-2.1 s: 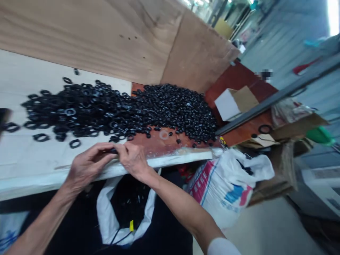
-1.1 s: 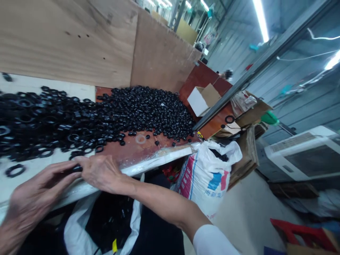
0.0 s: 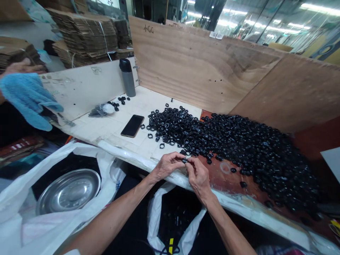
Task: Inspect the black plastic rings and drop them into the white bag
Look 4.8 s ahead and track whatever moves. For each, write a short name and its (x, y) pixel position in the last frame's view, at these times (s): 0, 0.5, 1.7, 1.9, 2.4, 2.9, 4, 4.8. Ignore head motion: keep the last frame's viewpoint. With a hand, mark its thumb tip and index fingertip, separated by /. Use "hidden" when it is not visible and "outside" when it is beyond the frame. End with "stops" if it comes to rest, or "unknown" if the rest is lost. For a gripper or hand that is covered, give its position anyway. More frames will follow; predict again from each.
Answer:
left hand: (185, 165)/(185, 159) (184, 169)/(185, 163) (184, 166)/(179, 163) (183, 156)/(179, 151) (183, 162)/(186, 157) (185, 162)/(185, 156) (187, 167)/(186, 162) (186, 166)/(187, 161)
right hand: (186, 163)/(186, 161) (188, 164)/(186, 171) (199, 166)/(200, 167) (209, 163)/(214, 160) (193, 165)/(191, 161) (190, 164)/(190, 159) (188, 163)/(186, 166) (190, 163)/(188, 170)

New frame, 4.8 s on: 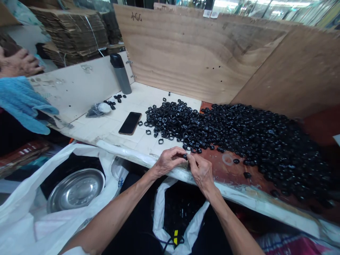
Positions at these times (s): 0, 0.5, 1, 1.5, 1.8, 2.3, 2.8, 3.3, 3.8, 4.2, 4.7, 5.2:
left hand: (186, 160)/(187, 155) (186, 161)/(187, 156) (186, 162)/(188, 157) (186, 160)/(187, 156) (187, 161)/(187, 157) (187, 162)/(188, 158) (187, 163)/(187, 158) (189, 169)/(187, 167) (194, 155)/(198, 153) (197, 156)/(199, 152) (200, 161)/(200, 157) (199, 161)/(199, 158)
right hand: (190, 157)/(189, 164) (190, 159)/(188, 162) (191, 157)/(190, 163) (189, 160)/(188, 158) (190, 160)/(188, 158) (189, 161)/(189, 160) (188, 161)/(188, 160) (199, 160)/(200, 161) (202, 156)/(202, 158) (202, 157)/(200, 153) (200, 159)/(199, 163) (204, 159)/(200, 162)

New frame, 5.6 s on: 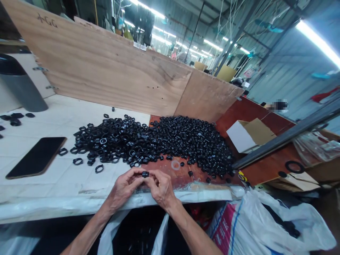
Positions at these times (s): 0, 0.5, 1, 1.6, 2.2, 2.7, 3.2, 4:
black plastic ring: (145, 174) (145, 175) (143, 183) hidden hidden hidden hidden hidden
left hand: (144, 177)/(145, 174) (144, 179)/(146, 175) (141, 186)/(144, 181) (127, 180)/(122, 178) (135, 173)/(131, 166) (130, 184)/(133, 177) (129, 185)/(129, 175) (130, 182)/(127, 179)
right hand: (148, 177)/(148, 183) (151, 176)/(148, 177) (145, 186)/(147, 189) (169, 168)/(173, 164) (147, 165)/(150, 156) (152, 175)/(150, 170) (152, 174)/(152, 173) (133, 182)/(133, 178)

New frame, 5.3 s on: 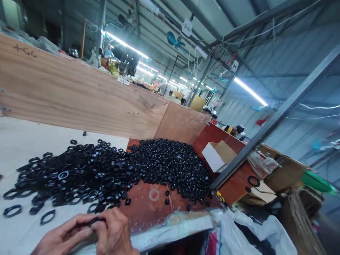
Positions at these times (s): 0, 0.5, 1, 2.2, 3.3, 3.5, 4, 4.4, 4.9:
black plastic ring: (95, 222) (93, 225) (95, 225) (95, 225) (96, 252) outside hidden hidden hidden
black plastic ring: hidden hidden hidden hidden hidden hidden hidden (110, 215) (107, 224)
left hand: (93, 225)/(96, 218) (93, 231)/(96, 221) (93, 231)/(97, 220) (93, 230)/(96, 221) outside/(99, 250) outside/(97, 254) outside (110, 218)/(114, 210) (110, 228)/(114, 214)
right hand: (98, 227)/(93, 221) (102, 221)/(95, 233) (99, 220)/(102, 221) (102, 222)/(98, 230) (101, 253)/(98, 254) outside (113, 249)/outside (129, 206)/(126, 209) (115, 223)/(114, 217)

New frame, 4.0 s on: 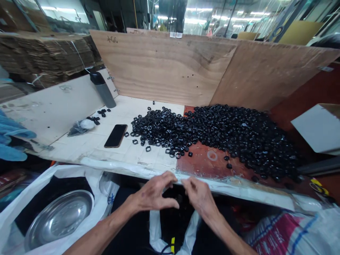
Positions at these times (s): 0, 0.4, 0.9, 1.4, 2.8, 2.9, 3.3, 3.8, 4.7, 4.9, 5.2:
black plastic ring: hidden (179, 157) (178, 162) (184, 163) (180, 161) (179, 161) (180, 162) hidden hidden hidden hidden
left hand: (177, 197)/(178, 184) (179, 159)/(181, 155) (181, 165)/(182, 157) (183, 167)/(184, 162) (179, 163)/(181, 159) (179, 163)/(181, 159) (180, 164)/(182, 161) (174, 171)/(173, 169) (174, 160)/(176, 159) (175, 160)/(175, 156) (175, 158)/(174, 153)
right hand: (185, 177)/(186, 186) (191, 156)/(190, 158) (184, 163)/(182, 159) (186, 165)/(185, 162) (183, 163)/(183, 170) (183, 163)/(184, 169) (182, 163)/(182, 163) (186, 165)/(188, 166) (179, 160)/(178, 156) (180, 159)/(177, 155) (179, 159)/(179, 152)

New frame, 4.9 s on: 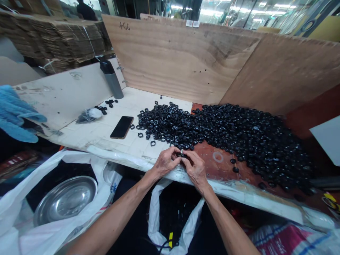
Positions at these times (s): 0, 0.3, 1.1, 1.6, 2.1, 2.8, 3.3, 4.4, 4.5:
left hand: (179, 158)/(180, 154) (180, 156)/(179, 151) (180, 158)/(181, 153) (181, 160)/(182, 155) (180, 159)/(181, 154) (180, 159)/(183, 156) (180, 158)/(180, 155) (182, 161)/(183, 158) (183, 163)/(184, 160)
right hand: (185, 157)/(182, 153) (184, 157)/(184, 151) (185, 157)/(184, 154) (184, 156)/(183, 160) (183, 158)/(184, 164) (183, 156)/(184, 163) (182, 157)/(180, 155) (184, 158)/(184, 163) (184, 161)/(184, 162)

